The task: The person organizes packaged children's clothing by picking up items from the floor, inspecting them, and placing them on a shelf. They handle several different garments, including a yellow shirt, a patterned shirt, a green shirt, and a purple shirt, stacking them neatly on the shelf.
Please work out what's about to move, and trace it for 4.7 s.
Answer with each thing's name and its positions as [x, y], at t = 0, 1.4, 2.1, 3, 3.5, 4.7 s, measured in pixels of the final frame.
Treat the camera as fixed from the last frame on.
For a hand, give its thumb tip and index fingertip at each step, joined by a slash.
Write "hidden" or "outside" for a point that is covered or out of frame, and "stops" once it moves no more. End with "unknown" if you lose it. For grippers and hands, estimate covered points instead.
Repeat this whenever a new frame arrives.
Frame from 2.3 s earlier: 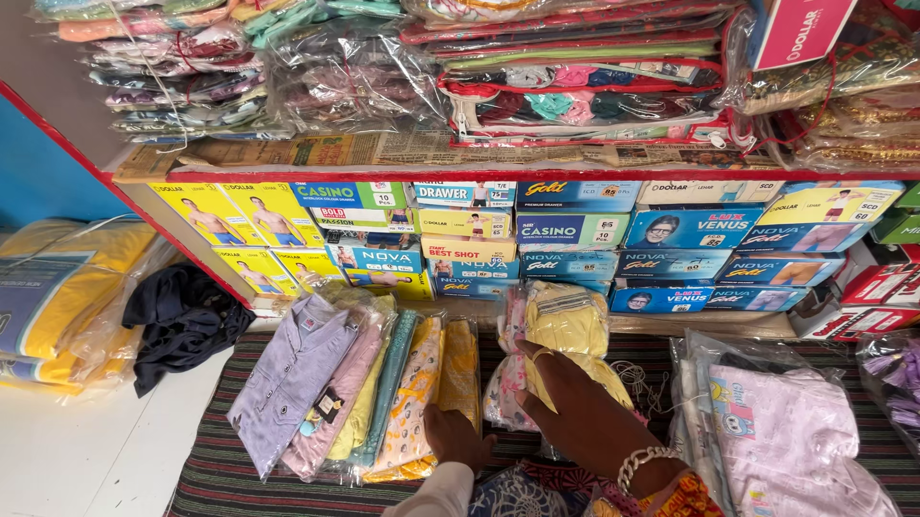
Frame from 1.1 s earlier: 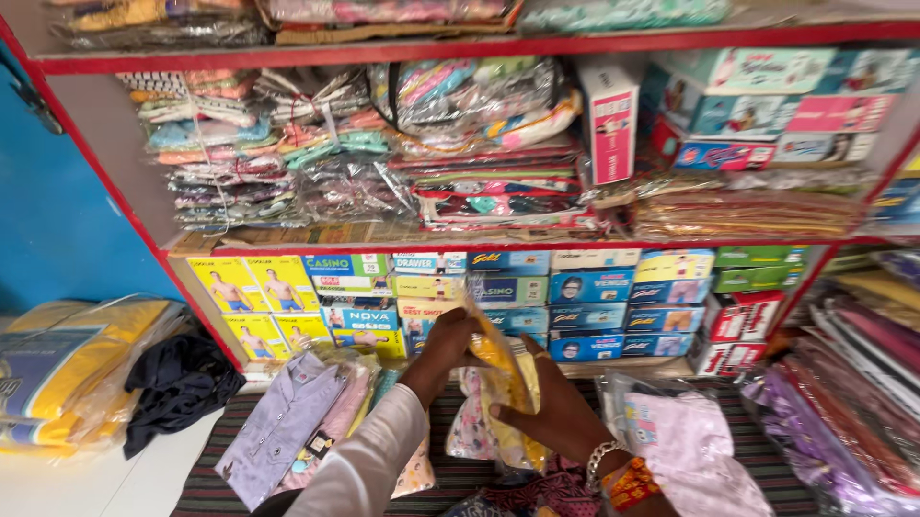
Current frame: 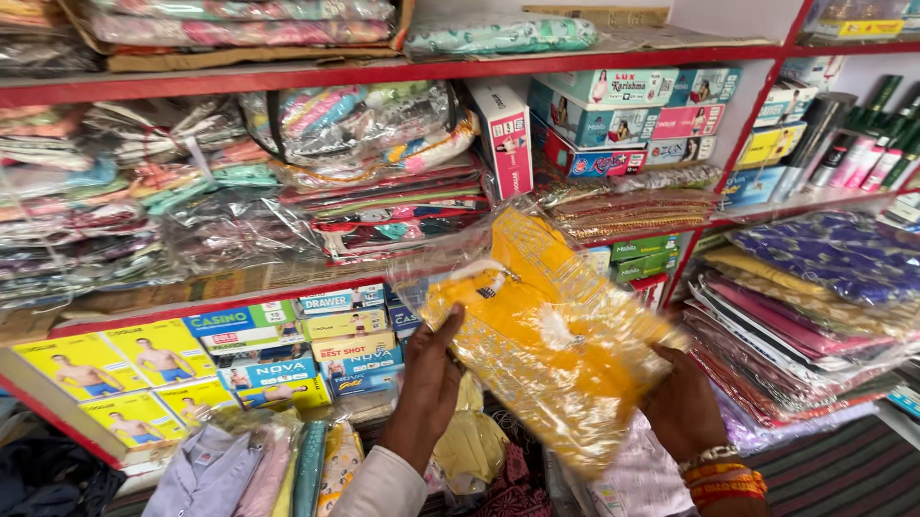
yellow embroidered shirt in plastic bag: [546, 337] [522, 403] [555, 396] [518, 392] [539, 397] [538, 324]
left hand: [455, 311]/[462, 307] [458, 321]/[437, 300] [493, 362]/[481, 338] [461, 294]/[453, 316] [505, 336]/[496, 312] [453, 295]/[441, 280]
right hand: [668, 352]/[642, 344] [611, 338]/[605, 316] [633, 332]/[622, 311] [617, 347]/[601, 338] [606, 340]/[594, 333] [636, 401]/[611, 371]

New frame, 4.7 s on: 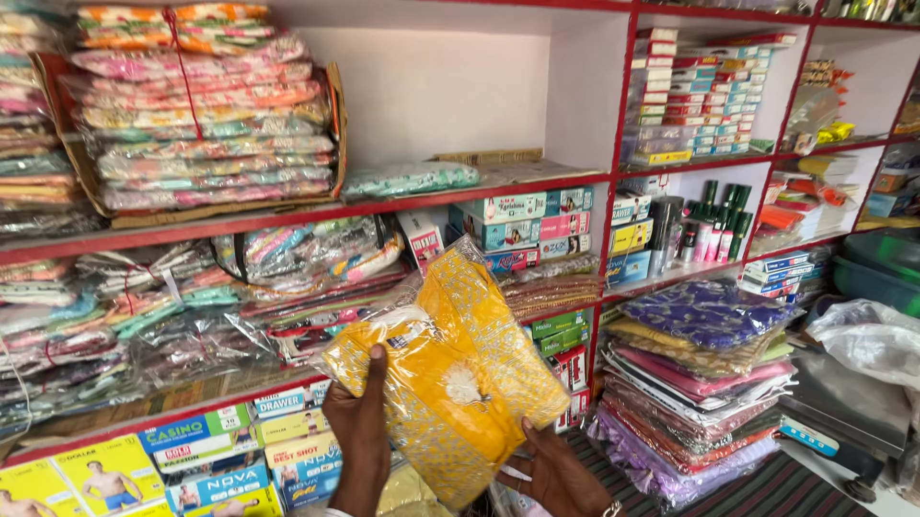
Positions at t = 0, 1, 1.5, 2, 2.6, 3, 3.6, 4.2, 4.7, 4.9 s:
yellow embroidered shirt in plastic bag: [448, 371] [495, 241] [427, 141] [410, 151] [419, 148] stops
left hand: [380, 351]/[373, 344] [421, 243]/[428, 253] [385, 158]/[388, 165] [426, 166]/[405, 158] [420, 168]/[397, 160] [428, 160]/[403, 152] [426, 166]/[404, 159] [420, 149]/[398, 145] [437, 183]/[428, 153] [436, 185]/[427, 159]
right hand: [527, 420]/[517, 408] [567, 285]/[560, 268] [521, 147]/[519, 145] [464, 180]/[485, 143] [475, 180]/[482, 174] [481, 175]/[487, 167] [463, 152]/[464, 158] [464, 152]/[466, 155] [465, 145]/[474, 152] [463, 143]/[474, 151]

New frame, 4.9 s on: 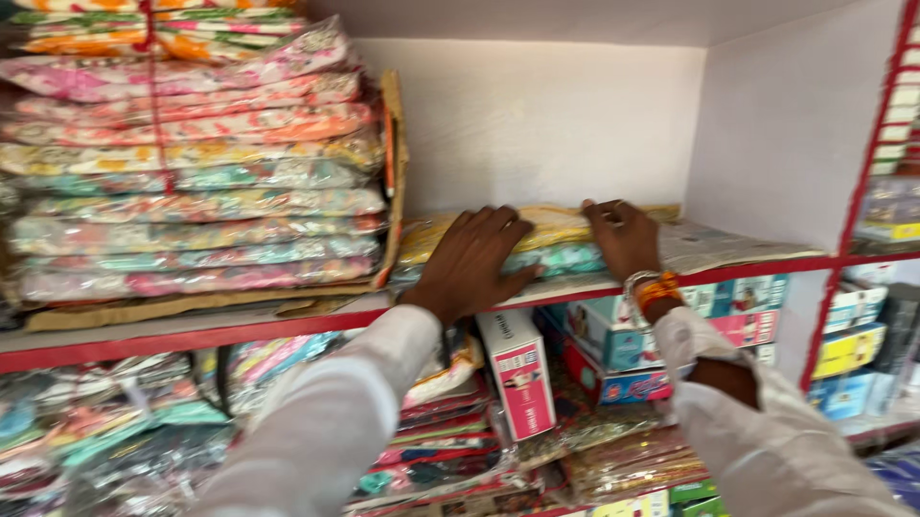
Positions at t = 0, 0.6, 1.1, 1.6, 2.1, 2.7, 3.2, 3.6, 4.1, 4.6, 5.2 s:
yellow embroidered shirt in plastic bag: [517, 230] [492, 228] stops
left hand: [539, 278]/[526, 230] [523, 311]/[511, 225] [520, 369]/[487, 261] outside outside outside outside outside outside outside outside
right hand: [583, 202]/[595, 212] [587, 190]/[631, 165] outside/[681, 437] outside outside outside outside outside outside outside outside

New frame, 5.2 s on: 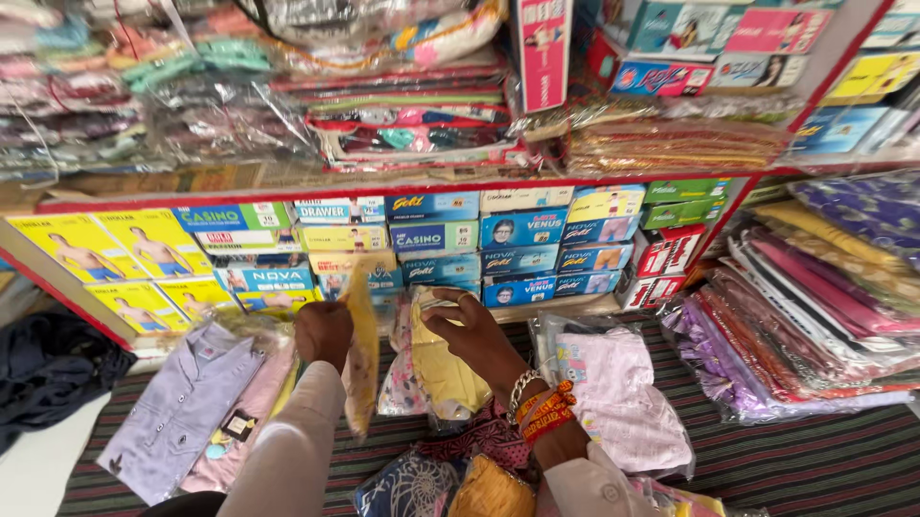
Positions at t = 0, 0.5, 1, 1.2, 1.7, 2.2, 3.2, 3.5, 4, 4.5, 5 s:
peach patterned shirt with yellow collar in plastic bag: [361, 352] [535, 286] [542, 339] [498, 328] [466, 307] [476, 309] [461, 321] [455, 322] [449, 323] [437, 319] [430, 333]
left hand: [341, 307]/[339, 306] [470, 323]/[500, 291] [509, 331]/[499, 276] [470, 277]/[421, 234] [457, 278]/[456, 261] [466, 285]/[460, 271] [465, 281]/[456, 258] [467, 280]/[455, 256] [450, 253]/[451, 250] [429, 237]/[435, 243] [457, 283]/[453, 271]
right hand: [429, 318]/[436, 299] [527, 280]/[515, 267] [607, 286]/[570, 275] [599, 287]/[571, 280] [592, 257]/[554, 241] [546, 280]/[552, 259] [521, 291]/[527, 277] [519, 292]/[529, 274] [516, 291]/[528, 272] [555, 269]/[534, 269] [544, 273]/[532, 277]

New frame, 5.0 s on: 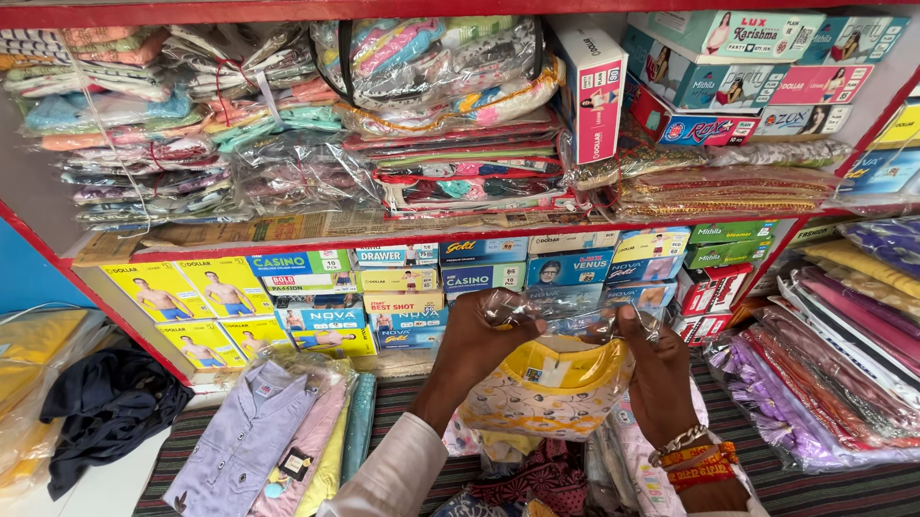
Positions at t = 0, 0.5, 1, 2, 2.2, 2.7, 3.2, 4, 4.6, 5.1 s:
left hand: [542, 328]/[535, 315] [531, 318]/[523, 308] [534, 322]/[520, 299] [542, 329]/[521, 307] [544, 326]/[522, 305] [505, 284]/[505, 291] [476, 266]/[478, 287] [471, 268]/[477, 289] [487, 290]/[504, 293] [525, 301]/[498, 304]
right hand: [629, 318]/[613, 321] [577, 340]/[578, 329] [578, 339]/[580, 332] [573, 341]/[578, 339] [578, 335]/[579, 336] [636, 315]/[620, 321] [643, 313]/[614, 327] [631, 312]/[609, 329] [640, 331]/[639, 302] [638, 327]/[617, 306]

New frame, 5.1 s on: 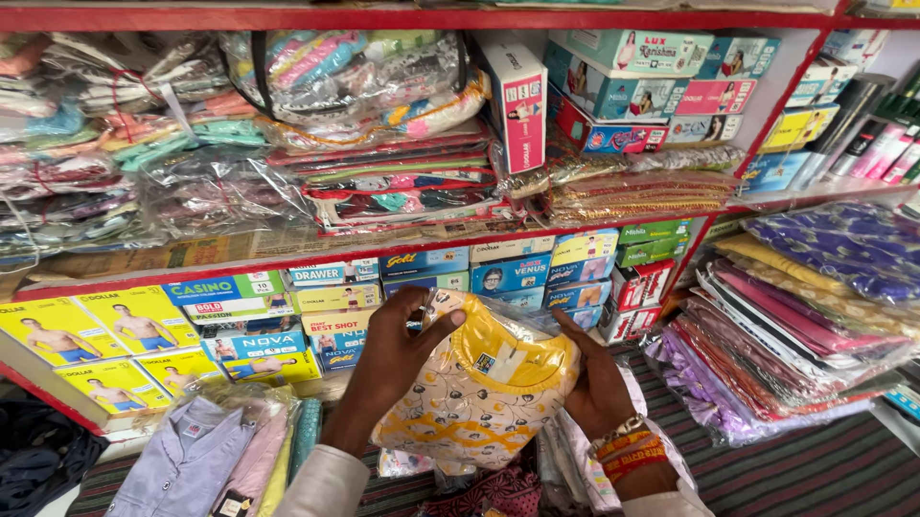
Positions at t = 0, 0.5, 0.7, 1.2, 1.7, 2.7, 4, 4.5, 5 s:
peach patterned shirt with yellow collar in plastic bag: [482, 385] [478, 378] [473, 382] [477, 388] [494, 396] [508, 422] [494, 310] [480, 296] [494, 301]
left hand: [461, 314]/[434, 319] [436, 285]/[414, 315] [433, 286]/[422, 313] [431, 285]/[424, 309] [474, 323]/[475, 287] [484, 407]/[467, 344] [409, 314]/[395, 290] [397, 287]/[398, 269] [392, 313]/[392, 296]
right hand: [571, 330]/[551, 311] [553, 323]/[545, 316] [552, 324]/[545, 310] [533, 340]/[527, 323] [519, 345]/[518, 331] [513, 368]/[512, 356] [564, 332]/[567, 317] [572, 341]/[555, 329] [599, 362]/[585, 317]

